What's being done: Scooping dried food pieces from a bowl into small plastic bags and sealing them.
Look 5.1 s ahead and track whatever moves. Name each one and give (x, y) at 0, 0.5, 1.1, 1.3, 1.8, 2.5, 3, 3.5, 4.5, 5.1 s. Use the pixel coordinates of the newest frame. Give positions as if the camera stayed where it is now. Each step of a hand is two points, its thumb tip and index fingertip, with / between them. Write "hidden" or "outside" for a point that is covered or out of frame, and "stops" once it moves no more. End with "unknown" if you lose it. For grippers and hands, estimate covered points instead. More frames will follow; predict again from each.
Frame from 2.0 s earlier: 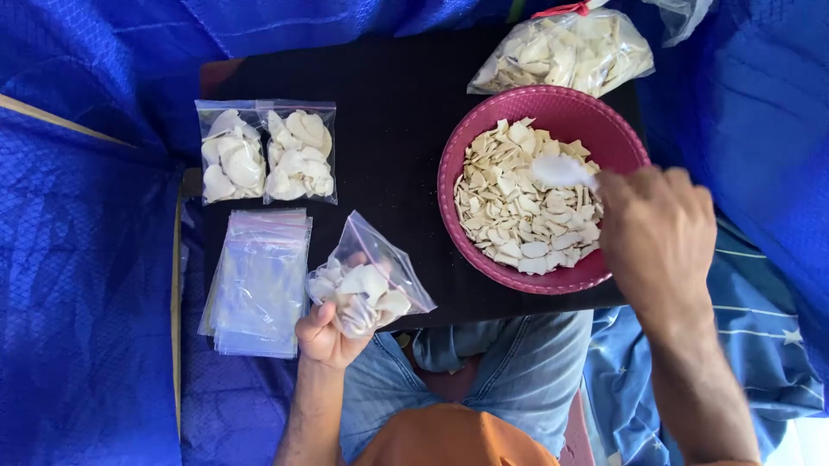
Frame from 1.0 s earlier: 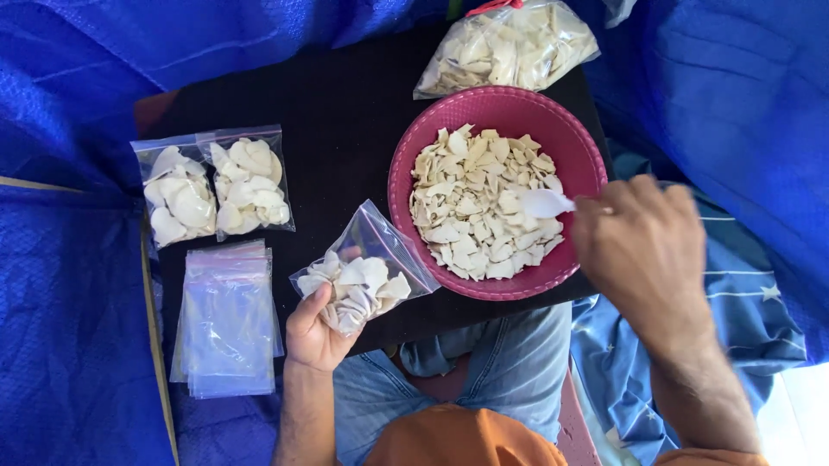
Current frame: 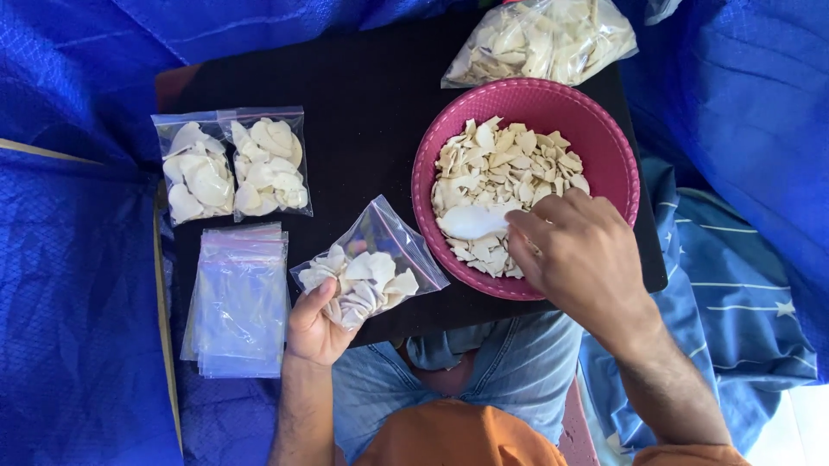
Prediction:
white plastic spoon: (499, 221) (498, 202) (489, 208) (501, 214) (474, 255) (551, 214) (520, 178) (514, 191) (478, 252) (557, 219)
small clear zip bag of dried chips: (368, 268) (369, 269) (380, 273) (383, 273) (420, 286) (375, 267) (353, 263) (360, 263) (415, 284) (367, 271)
left hand: (334, 287)/(361, 248) (342, 292)/(359, 250) (357, 288)/(359, 245) (358, 282)/(362, 242) (385, 292)/(408, 248) (340, 288)/(364, 241) (310, 279)/(335, 242) (321, 281)/(340, 244) (374, 291)/(402, 259) (353, 307)/(353, 252)
right hand: (514, 226)/(518, 213) (512, 208)/(517, 193) (509, 211)/(510, 212) (522, 217)/(517, 216) (498, 262)/(491, 249) (583, 226)/(584, 212) (534, 175)/(535, 176) (527, 190)/(528, 188) (504, 255)/(495, 248) (581, 230)/(583, 215)

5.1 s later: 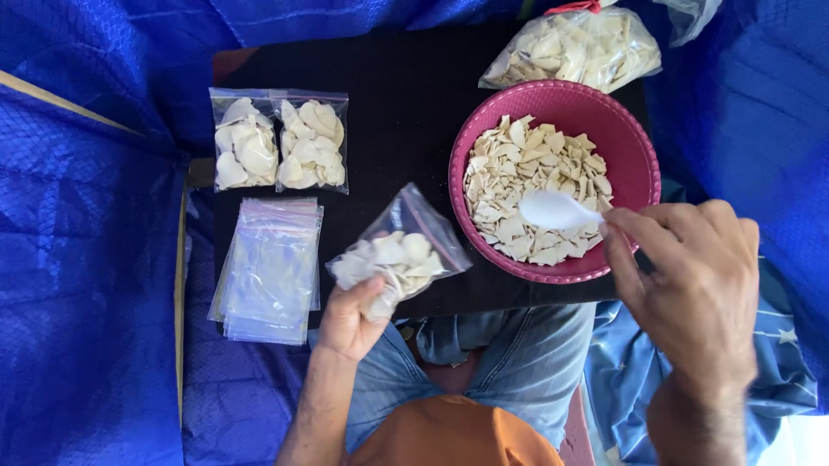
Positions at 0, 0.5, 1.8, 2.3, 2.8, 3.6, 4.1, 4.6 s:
white plastic spoon: (589, 216) (554, 235) (587, 210) (553, 213) (566, 240) (510, 259) (575, 250) (556, 198)
small clear zip bag of dried chips: (398, 255) (391, 253) (401, 256) (420, 260) (434, 265) (448, 286) (372, 254) (373, 257)
left hand: (383, 287)/(385, 237) (372, 288)/(377, 233) (378, 294)/(386, 238) (408, 285)/(407, 236) (410, 284)/(418, 243) (404, 294)/(438, 257) (349, 280)/(363, 242) (350, 288)/(359, 243)
right hand: (612, 228)/(615, 214) (569, 234)/(569, 229) (604, 210)/(608, 204) (568, 213)/(565, 211) (591, 252)/(590, 239) (535, 268)/(532, 262) (591, 249)/(602, 246) (580, 199)/(582, 193)

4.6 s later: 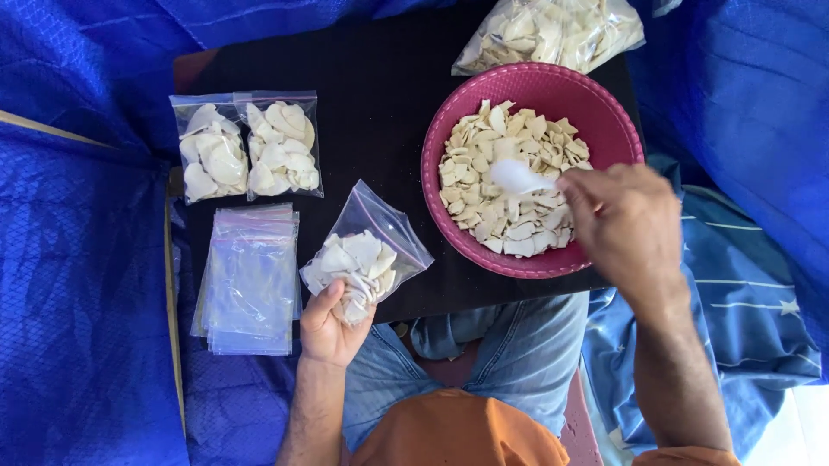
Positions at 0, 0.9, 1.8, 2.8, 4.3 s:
white plastic spoon: (544, 184) (580, 201) (534, 211) (521, 224) (522, 230)
small clear zip bag of dried chips: (363, 256) (379, 259) (383, 259) (410, 263) (392, 257)
left hand: (341, 290)/(348, 243) (354, 289)/(366, 246) (369, 291)/(373, 242) (390, 291)/(397, 245) (335, 316)/(371, 252)
right hand: (568, 183)/(570, 176) (598, 204)/(600, 193) (551, 212)/(549, 205) (546, 230)/(540, 219) (398, 297)/(402, 263)

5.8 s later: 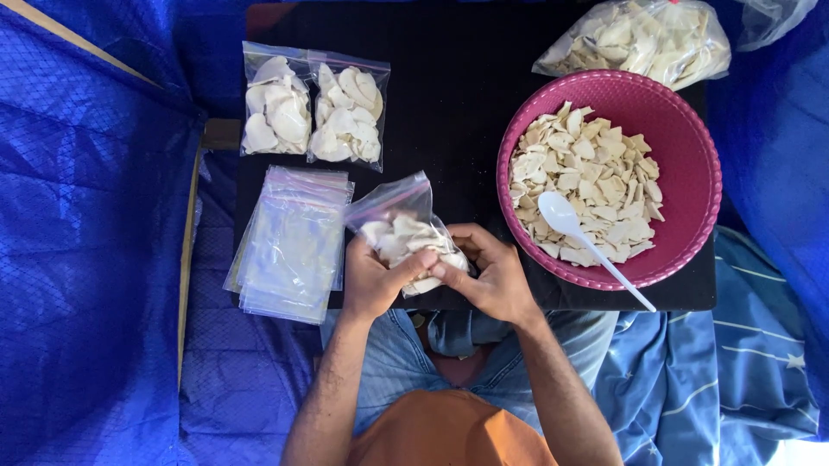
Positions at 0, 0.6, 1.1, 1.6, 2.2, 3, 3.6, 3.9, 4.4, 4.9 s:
small clear zip bag of dried chips: (405, 233) (409, 233) (415, 237) (424, 240) (434, 232) (428, 213) (392, 205) (396, 209) (401, 218) (400, 224)
left hand: (434, 262)/(413, 224) (432, 252)/(413, 206) (430, 252)/(414, 209) (427, 252)/(409, 212) (452, 279)/(426, 217) (429, 246)/(385, 194) (419, 250)/(386, 198) (419, 251)/(393, 202) (414, 250)/(403, 222) (397, 249)/(392, 203)
right hand: (429, 271)/(435, 238) (432, 270)/(439, 239) (440, 260)/(442, 244) (453, 252)/(455, 240) (473, 234)/(451, 235) (433, 274)/(446, 234) (440, 284)/(424, 261) (445, 259)/(467, 216) (426, 276)/(440, 256) (553, 267)/(577, 252)

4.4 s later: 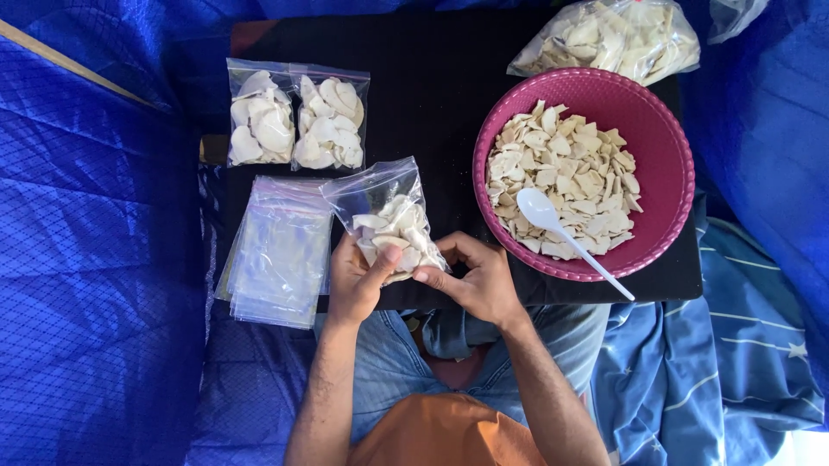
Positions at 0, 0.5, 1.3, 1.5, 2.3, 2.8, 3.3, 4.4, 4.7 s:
white plastic spoon: (567, 237) (562, 230) (584, 148) (583, 150) (598, 184) (570, 186) (584, 203) (578, 241) (540, 217)
small clear zip bag of dried chips: (386, 221) (385, 227) (420, 248) (432, 242) (442, 238) (450, 248) (459, 256) (411, 254) (417, 258)
left hand: (399, 252)/(389, 226) (382, 252)/(377, 207) (417, 249)/(426, 209) (432, 245)/(442, 205) (431, 244)/(445, 206) (442, 262)/(450, 194) (450, 265)/(463, 201) (402, 262)/(416, 223) (412, 267)/(410, 211)
right hand: (413, 278)/(426, 257) (532, 262)/(555, 246) (615, 152)/(600, 154) (612, 155)/(601, 158) (628, 178)/(628, 173) (596, 189)/(594, 180) (620, 209)/(613, 193) (612, 239)/(612, 238) (567, 224)/(574, 229)

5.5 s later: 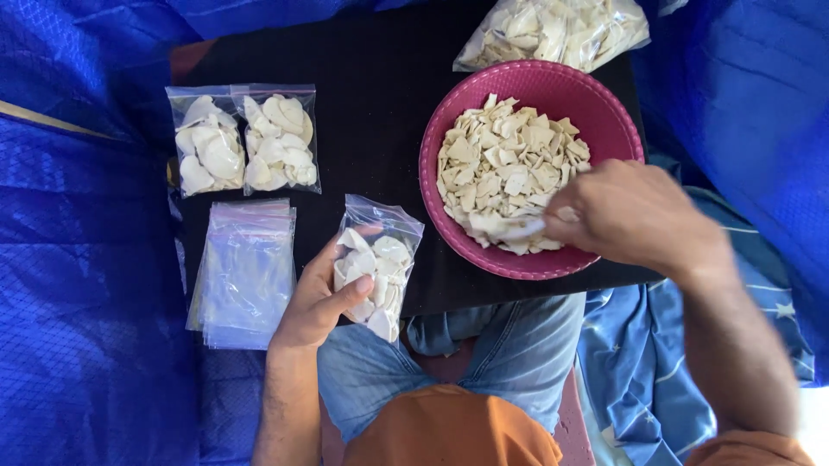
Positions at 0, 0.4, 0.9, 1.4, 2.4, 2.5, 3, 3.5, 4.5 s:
white plastic spoon: (538, 227) (568, 173) (522, 173) (500, 195) (502, 212) (502, 214) (499, 225) (532, 203) (508, 216)
small clear zip bag of dried chips: (376, 265) (377, 267) (390, 270) (383, 269) (395, 271) (395, 274) (407, 273) (389, 263) (363, 224)
left hand: (370, 288)/(375, 231) (372, 285)/(379, 231) (385, 283)/(382, 216) (382, 280)/(373, 220) (387, 274)/(374, 210) (386, 272)/(375, 209) (401, 290)/(395, 212) (383, 282)/(384, 235) (387, 265)/(372, 229)
right hand: (549, 228)/(561, 216) (600, 180)/(602, 162) (539, 178)/(542, 168) (513, 203)/(522, 207) (509, 221)/(518, 218) (512, 219)/(518, 218) (529, 229)/(520, 219) (551, 217)/(552, 196) (396, 271)/(399, 230)

